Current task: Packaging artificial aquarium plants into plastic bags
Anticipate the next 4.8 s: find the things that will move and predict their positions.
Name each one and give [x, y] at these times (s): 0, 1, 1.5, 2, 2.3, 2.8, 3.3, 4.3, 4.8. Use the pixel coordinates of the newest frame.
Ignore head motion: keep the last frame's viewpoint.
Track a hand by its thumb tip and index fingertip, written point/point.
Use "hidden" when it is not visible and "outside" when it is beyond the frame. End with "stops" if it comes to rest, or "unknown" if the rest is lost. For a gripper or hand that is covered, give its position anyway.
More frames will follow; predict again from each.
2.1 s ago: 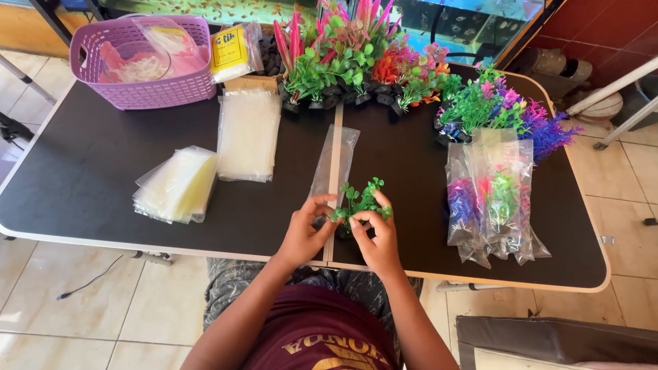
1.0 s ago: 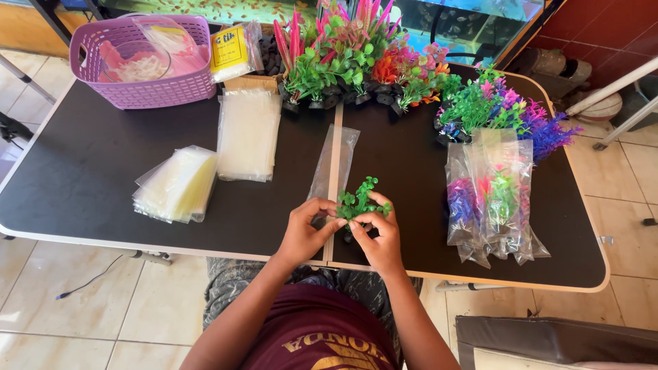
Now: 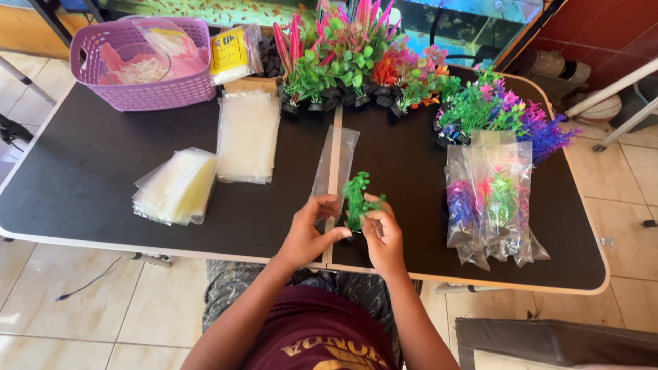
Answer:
small green artificial plant: [357, 206] [349, 202] [349, 207] [354, 213] [355, 222] [349, 229] [354, 229] [372, 218] [365, 225]
left hand: [349, 233]/[335, 198] [337, 222]/[329, 185] [340, 223]/[319, 180] [352, 250]/[331, 187] [347, 240]/[326, 186] [346, 234]/[334, 196] [345, 231]/[332, 196] [335, 224]/[332, 215] [329, 205]/[330, 200]
right hand: [363, 218]/[365, 220] [373, 222]/[380, 200] [330, 246]/[383, 199] [342, 230]/[340, 212] [346, 224]/[355, 217] [340, 232]/[348, 218] [350, 232]/[348, 219] [376, 215]/[376, 204] [364, 223]/[364, 210]

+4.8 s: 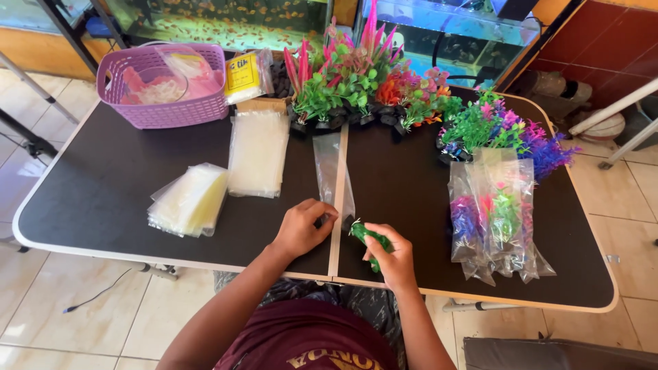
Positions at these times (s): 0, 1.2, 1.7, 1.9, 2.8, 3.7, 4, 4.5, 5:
small green artificial plant: [368, 239] [370, 234] [366, 232] [361, 236] [367, 235] [355, 230] [349, 232] [347, 224] [350, 221]
narrow clear plastic bag: [333, 182] [329, 177] [322, 177] [322, 179] [338, 178] [323, 176] [320, 175] [320, 178] [324, 181]
left hand: [333, 219]/[334, 214] [338, 217]/[340, 219] [338, 218]/[341, 221] [342, 221]/[345, 224] [347, 228]/[352, 230] [339, 213]/[303, 176] [340, 217]/[308, 177] [342, 212]/[335, 185] [348, 222]/[342, 186]
right hand: [368, 237]/[367, 225] [366, 235]/[368, 223] [364, 233]/[366, 220] [353, 239]/[358, 223] [355, 237]/[362, 225] [348, 228]/[358, 223] [339, 234]/[350, 224] [348, 231]/[356, 224] [353, 228]/[364, 225]

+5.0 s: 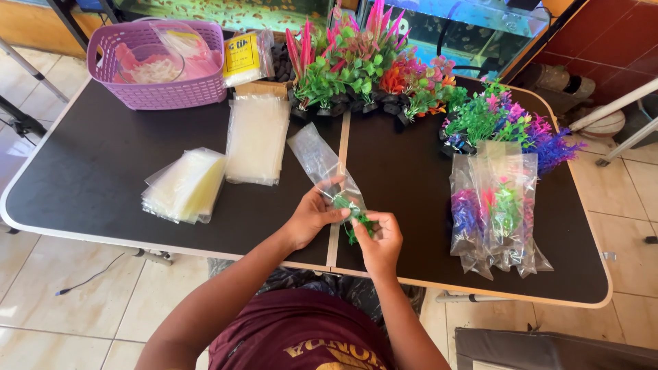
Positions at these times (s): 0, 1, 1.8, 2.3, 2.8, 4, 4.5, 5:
small green artificial plant: [351, 214] [350, 211] [344, 205] [342, 203] [338, 197] [339, 193] [338, 190] [334, 186]
left hand: [349, 214]/[344, 177] [346, 204]/[338, 175] [343, 197]/[335, 174] [340, 201]/[338, 188] [347, 207]/[343, 193] [352, 209]/[349, 196] stops
right hand: [354, 221]/[365, 218] [355, 223]/[363, 212] [353, 222]/[360, 210] [351, 222]/[353, 210] [347, 221]/[345, 211] [355, 221]/[354, 212] [355, 219]/[355, 213] [335, 228]/[343, 210]

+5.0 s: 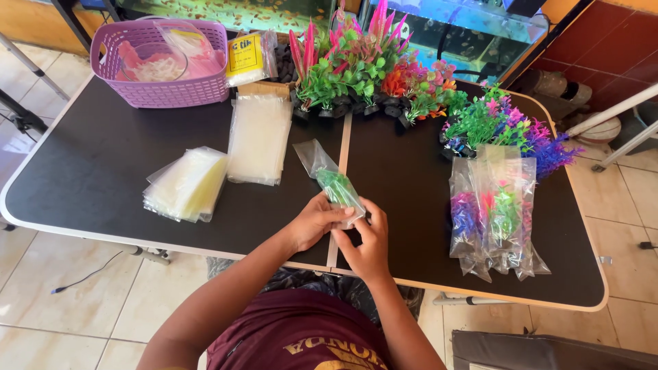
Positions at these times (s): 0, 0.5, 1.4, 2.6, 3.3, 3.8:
small green artificial plant: [335, 186] [348, 195] [343, 194] [333, 187] [319, 184] [333, 185]
narrow clear plastic bag: [330, 183] [344, 191] [341, 192] [334, 191] [335, 195] [349, 194]
left hand: [355, 209]/[350, 198] [342, 189]/[340, 196] [315, 171]/[339, 181] [320, 179]/[328, 186] [327, 187]/[333, 177] [307, 171]/[331, 177]
right hand: [336, 228]/[344, 210] [363, 228]/[362, 223] [377, 234]/[374, 234] [361, 225]/[358, 225] [363, 229]/[359, 228] [390, 230]/[382, 231]

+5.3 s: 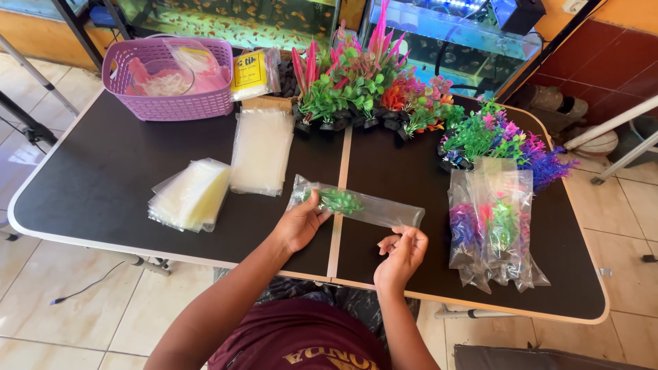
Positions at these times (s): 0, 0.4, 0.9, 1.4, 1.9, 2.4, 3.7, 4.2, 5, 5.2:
small green artificial plant: [337, 200] [338, 198] [345, 199] [368, 224] [355, 225] [353, 221] [356, 224] [356, 222] [357, 224] [354, 213]
narrow clear plastic bag: [357, 205] [357, 203] [371, 200] [391, 227] [374, 226] [371, 223] [376, 225] [373, 222] [378, 221] [371, 206]
left hand: [317, 189]/[325, 188] [315, 186]/[325, 181] [330, 202]/[325, 192] [352, 229]/[345, 214] [334, 229]/[326, 218] [332, 224]/[326, 213] [337, 227]/[330, 214] [334, 222]/[327, 212] [334, 223]/[327, 213] [330, 217]/[324, 208]
right hand: [414, 231]/[409, 232] [415, 230]/[410, 232] [385, 229]/[409, 209] [400, 226]/[397, 224] [419, 228]/[409, 219] [437, 234]/[418, 218] [400, 222]/[401, 211] [433, 227]/[422, 209] [410, 225]/[405, 212] [396, 223]/[391, 209]

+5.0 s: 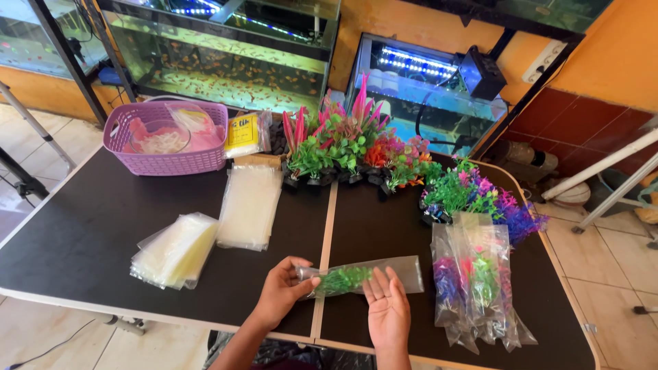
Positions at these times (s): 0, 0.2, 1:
narrow clear plastic bag: [361, 277] [354, 263] [364, 257]
left hand: [317, 280]/[310, 270] [313, 274]/[307, 265] [327, 293]/[316, 289]
right hand: [394, 281]/[389, 268] [379, 280]/[374, 265] [344, 284]/[350, 269]

